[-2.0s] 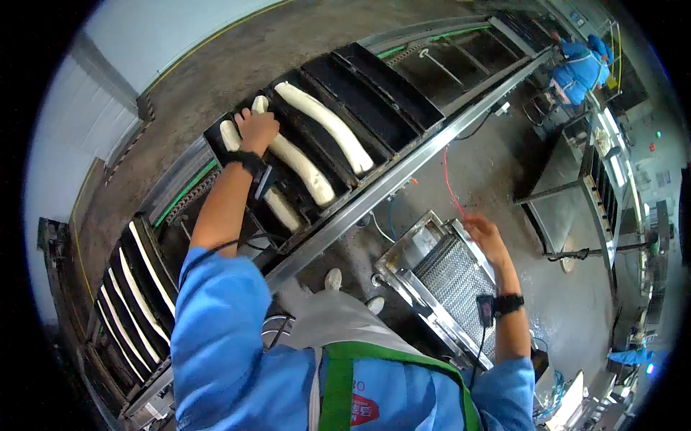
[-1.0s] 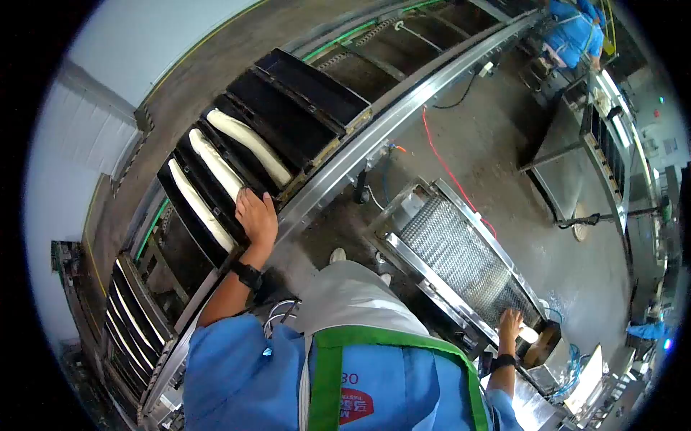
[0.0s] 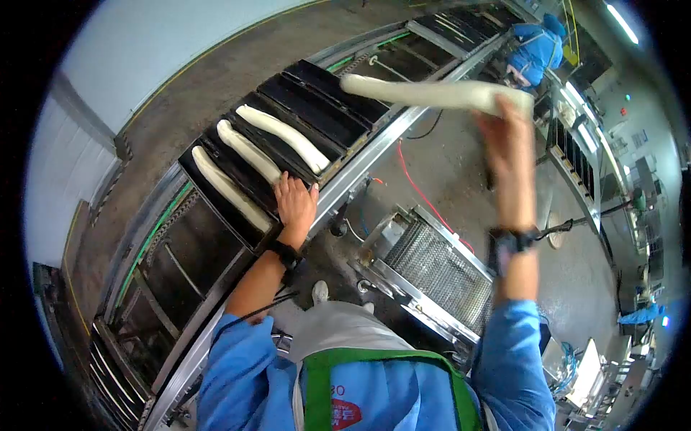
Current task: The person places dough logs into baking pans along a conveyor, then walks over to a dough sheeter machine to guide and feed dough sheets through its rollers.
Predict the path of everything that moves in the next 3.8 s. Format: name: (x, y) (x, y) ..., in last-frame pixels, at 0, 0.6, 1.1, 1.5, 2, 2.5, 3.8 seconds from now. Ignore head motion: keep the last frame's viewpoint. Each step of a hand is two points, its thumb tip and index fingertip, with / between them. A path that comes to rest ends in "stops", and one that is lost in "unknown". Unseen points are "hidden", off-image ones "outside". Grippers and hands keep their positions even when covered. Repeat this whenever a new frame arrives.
long white dough log: (443, 95) (294, 114) (294, 114) (294, 114) (294, 114) (283, 118) hidden
long white dough log: hidden (525, 343) (524, 337) (541, 252) (330, 74) (335, 87) (335, 87)
black five-slot baking pan: (284, 142) (304, 147) (306, 152) (281, 135) (278, 113) (173, 149) (173, 149)
left hand: (314, 185)/(297, 181) (309, 186)/(293, 187) (296, 191)/(278, 193) (274, 186)/(259, 183) (269, 170)/(263, 165) (299, 122)/(291, 123) (426, 123)/(427, 112)
right hand: (504, 98)/(496, 93) (464, 258)/(469, 243) (499, 333)/(506, 323) (568, 255)/(578, 245) (356, 103)/(365, 95) (429, 146)/(425, 146) (518, 257)/(524, 252)

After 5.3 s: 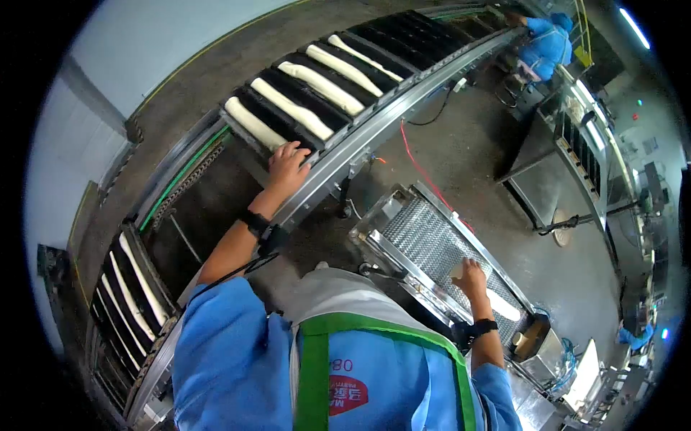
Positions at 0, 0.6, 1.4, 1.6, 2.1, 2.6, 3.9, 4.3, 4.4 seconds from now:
long white dough log: (493, 298) (518, 192) (285, 112) stops
long white dough log: hidden hidden hidden (508, 315) (504, 287) (378, 79) (311, 112) stops
long white dough log: hidden hidden hidden hidden hidden hidden (494, 299) (478, 192) (458, 161)
black five-slot baking pan: (408, 43) (408, 43) (408, 43) (408, 43) (408, 43) (312, 79) (331, 88) (316, 91) (316, 91)
left hand: (306, 165)/(306, 152) (288, 171)/(289, 158) (332, 158)/(333, 139) (356, 143)/(349, 121) (347, 130)/(335, 115) (327, 134)/(317, 123) (327, 149)/(329, 138) stops
right hand: (454, 280)/(464, 263) (558, 169)/(560, 164) (449, 197)/(452, 180) (475, 289)/(487, 272) (498, 272)/(508, 257) (423, 75)/(430, 67) (468, 295)/(475, 283) (532, 195)/(540, 191) (530, 166)/(536, 163)

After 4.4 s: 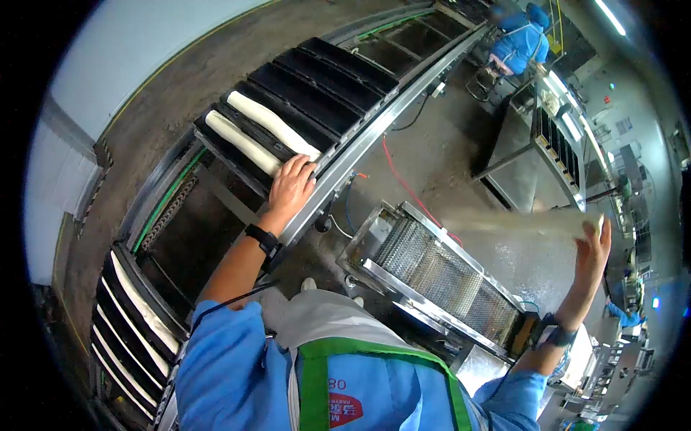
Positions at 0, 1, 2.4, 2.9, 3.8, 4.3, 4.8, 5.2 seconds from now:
long white dough log: (524, 223) (312, 100) stops
long white dough log: hidden (508, 331) (316, 80) (316, 80) (316, 80) (316, 80) (305, 65) (310, 69)
long white dough log: hidden hidden hidden hidden (531, 306) (458, 45) (335, 60) (335, 60)
black five-slot baking pan: (301, 106) (345, 103) (308, 104) (324, 112) (289, 100) (273, 88) (271, 95) (271, 95)
left hand: (312, 179)/(314, 164) (317, 169)/(320, 153) (305, 183)/(306, 168) (294, 174)/(296, 156) (262, 160)/(258, 146) (289, 130)/(292, 116) (308, 89)/(313, 79) (291, 93)/(297, 86)
right hand: (591, 224)/(592, 214) (486, 342)/(491, 329) (419, 161)/(416, 140) (470, 301)/(475, 294) (533, 290)/(535, 286) (526, 63)/(520, 58) (432, 124)/(428, 124) (468, 189)/(463, 191)

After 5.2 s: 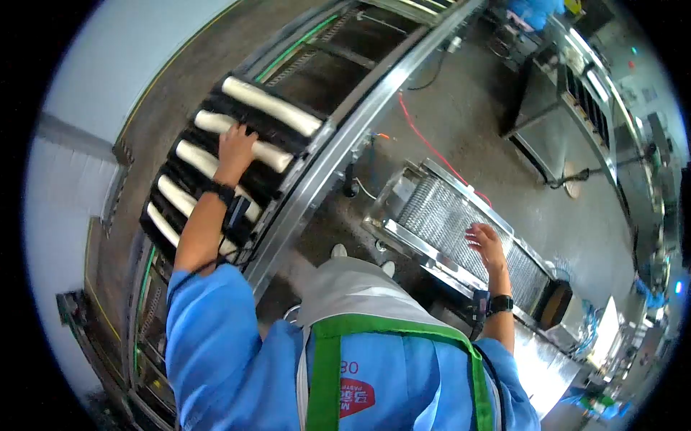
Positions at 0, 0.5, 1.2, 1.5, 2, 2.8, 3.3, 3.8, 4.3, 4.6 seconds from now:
long white dough log: (244, 141) (247, 189) (250, 282) (267, 374) (267, 374) (267, 374) hidden hidden hidden hidden
long white dough log: hidden (551, 309) (551, 309) (539, 297) (529, 289) (504, 271) (481, 248) (479, 220) (425, 11) (328, 45)
left hand: (250, 148)/(254, 136) (235, 155)/(237, 155) (292, 150)/(279, 130) (272, 185)/(261, 168) (269, 204)/(255, 188) (276, 213)/(267, 195) (266, 208)/(260, 190) (259, 212)/(255, 198) (248, 228)/(242, 215) (257, 221)/(249, 206)
right hand: (477, 228)/(472, 226) (471, 249)/(473, 243) (516, 314)/(527, 308) (513, 296)/(522, 282) (500, 277)/(504, 268) (464, 258)/(472, 244) (496, 261)/(500, 253) (494, 239)/(493, 228) (423, 25)/(421, 23) (399, 10)/outside

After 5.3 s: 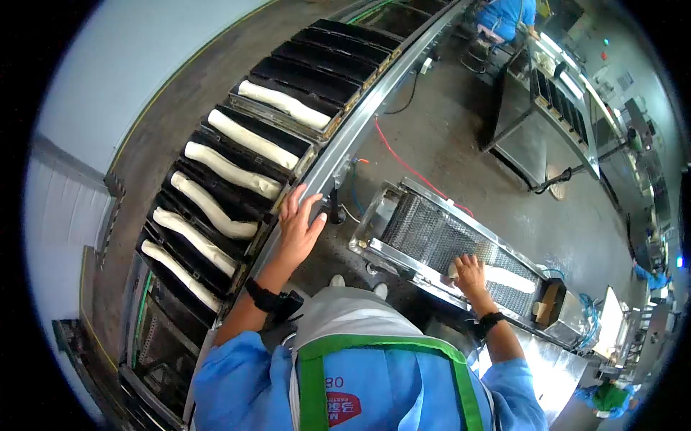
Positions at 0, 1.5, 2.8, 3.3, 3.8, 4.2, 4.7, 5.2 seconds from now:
long white dough log: (494, 276) (315, 76) stops
long white dough log: hidden (531, 250) (334, 67) stops
long white dough log: hidden hidden hidden (528, 247) (537, 190) (414, 39) (343, 47) (343, 51)
black five-slot baking pan: (318, 73) (335, 69) (335, 69) (339, 73) (337, 71) (336, 68) (337, 68) (337, 59)
left hand: (322, 217)/(319, 196) (340, 124)/(333, 124) (329, 109)/(324, 116) (330, 110)/(326, 116) (329, 111)/(324, 117) (329, 109)/(325, 114) (328, 110)/(324, 112) (368, 66)/(365, 66)
right hand: (455, 279)/(455, 262) (505, 252)/(511, 240) (447, 141)/(449, 127) (512, 260)/(513, 246) (556, 184)/(560, 175) (463, 32)/(461, 27) (461, 120)/(458, 118) (514, 193)/(513, 192)

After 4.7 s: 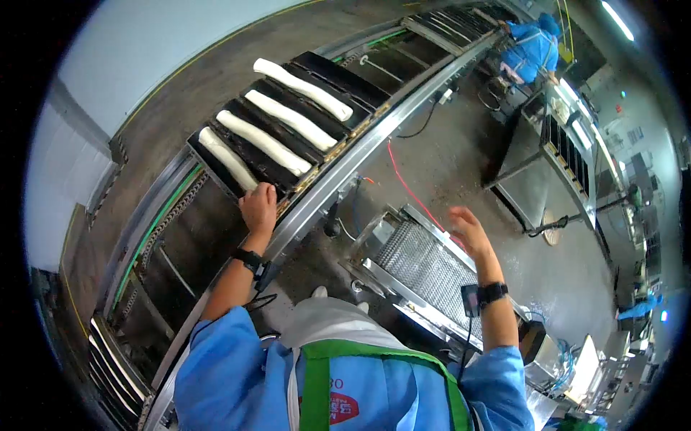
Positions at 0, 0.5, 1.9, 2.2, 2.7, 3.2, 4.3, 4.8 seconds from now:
long white dough log: (303, 88) (309, 87) (318, 70) (320, 75) (315, 75) (315, 75) hidden hidden
long white dough log: hidden (525, 322) (523, 76) (351, 57) (335, 74) (353, 71) hidden hidden
black five-slot baking pan: (290, 123) (292, 107) (292, 107) (292, 107) (292, 107) (292, 107) hidden hidden
left hand: (272, 187)/(268, 189) (343, 110)/(340, 109) (360, 105)/(350, 100) (346, 99)/(336, 94) (340, 87)/(337, 86) (358, 76)/(352, 75) (472, 109)/(470, 109) (478, 100)/(475, 101)
right hand: (455, 218)/(451, 211) (501, 297)/(500, 292) (578, 88)/(577, 77) (453, 91)/(445, 72) (484, 142)/(478, 139) (492, 138)/(488, 136) (528, 201)/(530, 191) (544, 192)/(544, 187)

